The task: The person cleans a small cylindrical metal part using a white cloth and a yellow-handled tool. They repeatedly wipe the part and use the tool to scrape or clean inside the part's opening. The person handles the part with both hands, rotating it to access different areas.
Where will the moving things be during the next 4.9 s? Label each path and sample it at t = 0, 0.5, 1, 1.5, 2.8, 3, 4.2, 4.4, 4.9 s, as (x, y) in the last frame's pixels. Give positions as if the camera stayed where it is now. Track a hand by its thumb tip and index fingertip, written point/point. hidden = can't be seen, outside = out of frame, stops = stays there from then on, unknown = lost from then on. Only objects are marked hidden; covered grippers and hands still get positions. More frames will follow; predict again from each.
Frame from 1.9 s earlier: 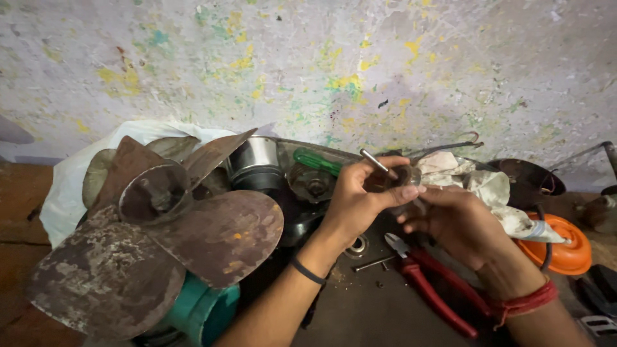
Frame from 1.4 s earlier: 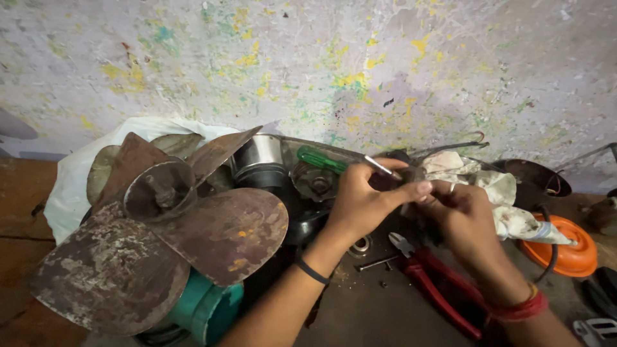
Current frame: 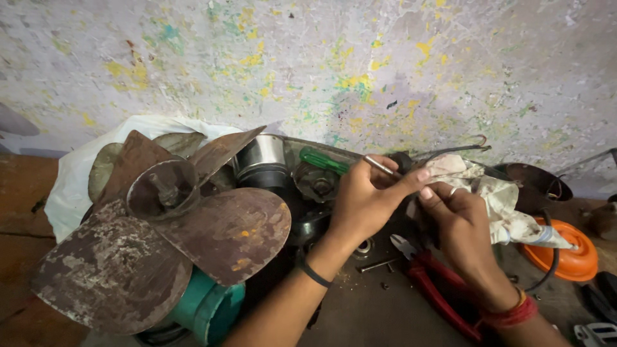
metal rotor with shaft: (408, 179) (413, 177) (401, 176) (410, 176) (399, 173) (415, 179) (398, 167) (408, 172) (406, 175)
dark piece of sandpaper: (424, 214) (430, 215) (430, 220) (427, 196) (430, 210) (433, 194) (434, 190) (434, 198) (433, 201)
left hand: (420, 181)/(393, 172) (424, 182)/(394, 143) (411, 170)/(382, 140) (415, 179)/(393, 143) (414, 164)/(413, 169) (426, 190)/(412, 163) (404, 163)/(404, 164) (419, 176)/(419, 170) (420, 176)/(415, 169)
right hand: (430, 193)/(419, 209) (432, 190)/(422, 203) (431, 187)/(427, 209) (437, 180)/(430, 201) (437, 187)/(427, 201) (439, 171)/(430, 190) (442, 180)/(444, 168) (441, 184)/(438, 176) (440, 187)/(436, 183)

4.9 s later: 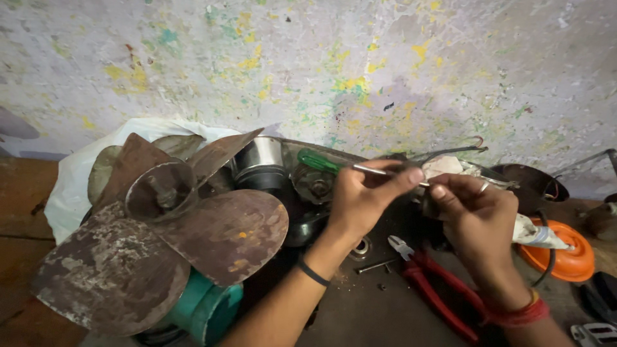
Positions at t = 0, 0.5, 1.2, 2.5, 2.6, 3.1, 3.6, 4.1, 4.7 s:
metal rotor with shaft: (403, 176) (412, 179) (359, 173) (401, 199) (405, 198) (406, 200) (392, 200) (389, 200) (385, 199)
dark piece of sandpaper: (430, 202) (431, 203) (421, 177) (437, 180) (440, 179) (437, 181) hidden hidden (422, 191)
left hand: (416, 178)/(412, 170) (423, 195)/(409, 165) (339, 156)/(365, 155) (391, 176)/(409, 221) (392, 186)/(412, 224) (428, 208)/(405, 233) (410, 195)/(380, 202) (376, 239)/(377, 214) (390, 216)/(375, 181)
right hand: (437, 188)/(433, 184) (434, 189)/(426, 187) (430, 167)/(436, 153) (419, 165)/(421, 168) (424, 162)/(424, 166) (421, 165)/(417, 176) (411, 171)/(405, 188) (430, 160)/(421, 172) (416, 174)/(426, 178)

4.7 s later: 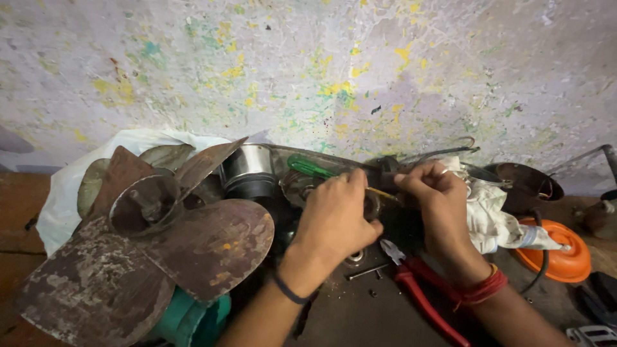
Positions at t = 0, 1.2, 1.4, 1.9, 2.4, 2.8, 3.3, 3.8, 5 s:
metal rotor with shaft: (369, 205) (367, 209) (368, 211) (368, 214) (368, 214) (371, 215) stops
dark piece of sandpaper: (407, 196) (401, 165) (399, 171) (399, 222) (399, 227) (402, 218) (403, 214) (399, 217) (415, 208)
left hand: (375, 222)/(358, 187) (372, 233)/(363, 210) (371, 233)/(366, 203) (380, 240)/(372, 205) (376, 235)/(377, 203) (376, 240)/(376, 208) (375, 237)/(379, 209) (371, 240)/(372, 217) (376, 241)/(381, 201)
right hand: (401, 179)/(410, 183) (411, 182)/(411, 162) (414, 181)/(409, 165) (396, 222)/(387, 206) (386, 222)/(383, 214) (387, 220)/(386, 211) (391, 220)/(391, 216) (386, 223)/(389, 223) (403, 213)/(399, 199)

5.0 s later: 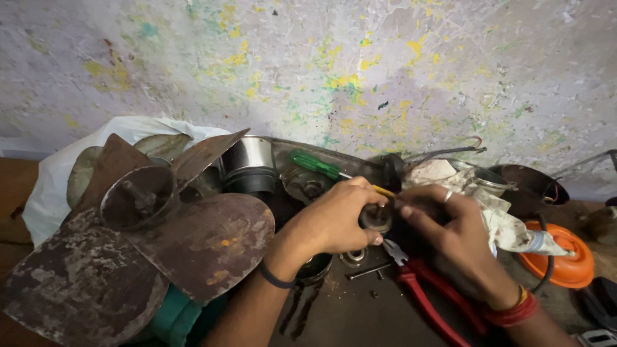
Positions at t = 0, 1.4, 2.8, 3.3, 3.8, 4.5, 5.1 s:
dark piece of sandpaper: (420, 208) (410, 218) (424, 221) (421, 211) (414, 223) (395, 221) (404, 218)
right hand: (408, 213)/(404, 198) (395, 222)/(399, 226) (407, 208)/(408, 208) (405, 214)/(402, 199) (398, 222)/(394, 218) (388, 226)/(389, 222) (391, 226)/(389, 223)

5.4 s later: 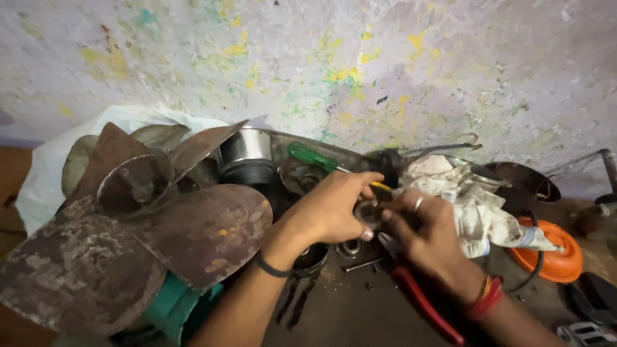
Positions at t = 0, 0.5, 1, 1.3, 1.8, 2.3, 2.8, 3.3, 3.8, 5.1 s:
dark piece of sandpaper: (388, 204) (387, 200) (420, 200) (417, 206) (404, 229) (391, 218) (387, 207) (386, 205) (423, 200) (399, 220)
left hand: (369, 235)/(381, 179) (368, 238)/(386, 186) (380, 233)/(379, 199) (372, 231)/(377, 205) (371, 235)/(374, 196) (370, 235)/(379, 199) (369, 239)/(389, 189) (365, 237)/(390, 188) (374, 225)/(378, 196) (370, 232)/(383, 191)
right hand: (388, 222)/(392, 223) (390, 221)/(394, 221) (414, 201)/(412, 195) (402, 210)/(398, 206) (386, 226)/(386, 222) (388, 225)/(388, 223) (386, 225)/(396, 225) (385, 226)/(387, 222) (407, 201)/(407, 190) (393, 225)/(392, 222)

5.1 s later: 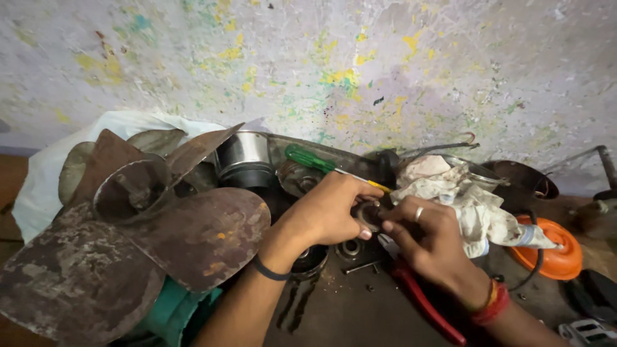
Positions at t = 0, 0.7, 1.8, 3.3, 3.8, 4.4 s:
dark piece of sandpaper: (397, 222) (407, 217) (390, 228) (391, 226) (388, 218) (391, 207)
left hand: (369, 234)/(382, 192) (371, 232)/(377, 195) (367, 232)/(384, 200) (370, 237)/(383, 180) (369, 239)/(382, 178) (374, 236)/(388, 183)

